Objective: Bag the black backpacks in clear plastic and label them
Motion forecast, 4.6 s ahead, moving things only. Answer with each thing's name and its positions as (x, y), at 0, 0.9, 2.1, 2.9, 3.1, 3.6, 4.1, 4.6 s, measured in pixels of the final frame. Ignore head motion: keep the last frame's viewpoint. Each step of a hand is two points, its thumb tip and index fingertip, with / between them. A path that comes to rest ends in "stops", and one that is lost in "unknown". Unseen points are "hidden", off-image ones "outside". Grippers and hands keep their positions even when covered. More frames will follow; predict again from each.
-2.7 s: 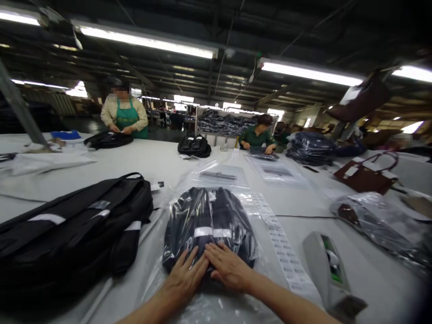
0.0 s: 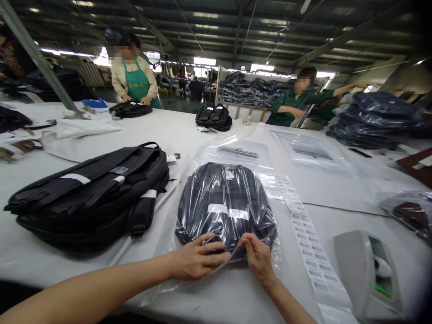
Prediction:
left hand: (213, 268)/(224, 269) (192, 255)/(198, 258) (207, 234)/(201, 229) (209, 232)/(204, 226) (208, 232)/(203, 227) (207, 232)/(202, 241) (209, 228)/(204, 247) (202, 228)/(205, 228)
right hand: (246, 239)/(241, 245) (249, 239)/(245, 241) (243, 230)/(245, 231) (228, 233)/(221, 224) (209, 239)/(202, 233) (206, 236)/(204, 235) (205, 235)/(204, 238) (209, 230)/(209, 236)

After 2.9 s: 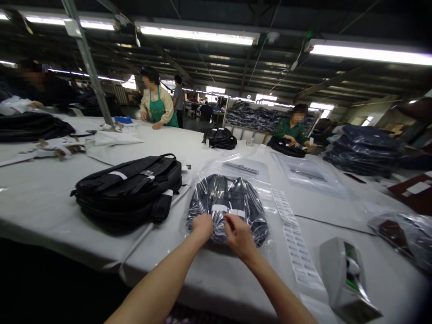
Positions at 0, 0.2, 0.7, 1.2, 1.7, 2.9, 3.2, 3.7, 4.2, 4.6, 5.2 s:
left hand: (214, 225)/(210, 221) (213, 225)/(209, 221) (213, 224)/(208, 230) (215, 219)/(210, 233) (211, 215)/(212, 218) (177, 215)/(173, 217) (232, 243)/(222, 240) (237, 235)/(235, 220) (237, 232)/(236, 223) (234, 217)/(230, 223) (235, 217)/(231, 223)
right hand: (229, 220)/(224, 215) (214, 227)/(209, 222) (212, 225)/(210, 226) (212, 224)/(210, 228) (214, 222)/(214, 227) (214, 218)/(216, 224) (215, 217)/(216, 223) (251, 202)/(246, 199) (275, 259)/(262, 249) (281, 236)/(275, 238) (279, 228)/(277, 239)

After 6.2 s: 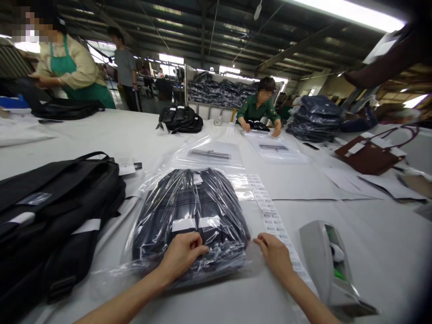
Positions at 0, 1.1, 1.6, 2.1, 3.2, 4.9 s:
left hand: (207, 249)/(198, 253) (210, 271)/(215, 260) (207, 263)/(215, 254) (206, 263)/(213, 254) (210, 270)/(215, 258) (186, 223)/(194, 229)
right hand: (258, 239)/(260, 245) (249, 237)/(244, 237) (383, 284)/(372, 289) (376, 290)/(368, 294) unknown

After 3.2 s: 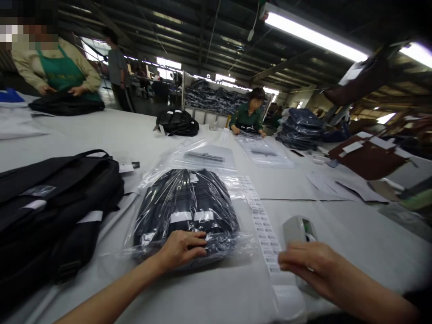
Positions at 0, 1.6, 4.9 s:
left hand: (207, 252)/(211, 243) (187, 213)/(192, 219) (173, 271)/(183, 243)

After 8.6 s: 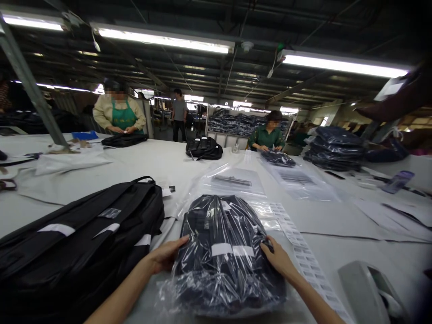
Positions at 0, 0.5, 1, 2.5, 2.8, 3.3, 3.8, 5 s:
black backpack in clear plastic bag: (227, 252) (193, 233) (215, 269) (226, 236) (226, 236) (226, 236) (226, 236) (214, 253)
strip of barcode labels: (299, 248) (299, 248) (299, 248) (318, 247) (305, 241) (311, 242) (306, 246) (306, 246)
small white barcode sticker: hidden hidden hidden (328, 275) (321, 267) (327, 268) (326, 234) (221, 229)
left hand: (190, 234)/(193, 246) (206, 180)/(204, 189) (303, 300)/(293, 283) (330, 283)/(325, 268) (323, 271)/(324, 273) (329, 274)/(326, 274) (304, 255)/(304, 250) (221, 268)/(222, 242)
right hand: (262, 243)/(265, 237) (235, 250)/(233, 247) (291, 254)/(269, 264) (336, 256)/(331, 258) (344, 264)/(339, 255) (334, 272)/(330, 270) (337, 238)/(322, 241) (223, 227)/(224, 233)

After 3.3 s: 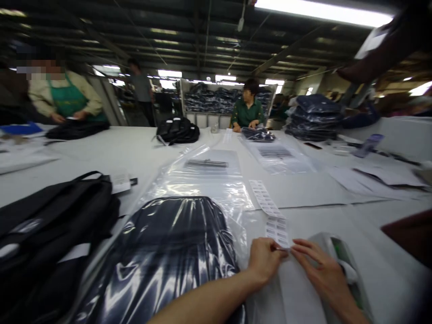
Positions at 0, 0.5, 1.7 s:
small white barcode sticker: (284, 248) (282, 216) (177, 223)
left hand: (285, 254)/(284, 253) (255, 246)/(258, 237) (166, 273)/(174, 240)
right hand: (290, 251)/(288, 248) (291, 219)/(278, 223) (180, 221)/(181, 227)

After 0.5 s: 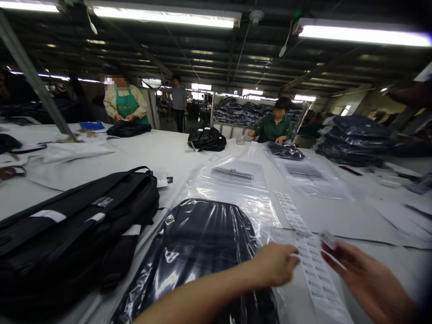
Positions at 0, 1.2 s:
black backpack in clear plastic bag: (203, 261) (203, 251)
small white barcode sticker: (328, 239) (213, 224)
left hand: (298, 262)/(299, 255) (207, 265)/(211, 238)
right hand: (340, 245)/(322, 246) (215, 222)/(215, 228)

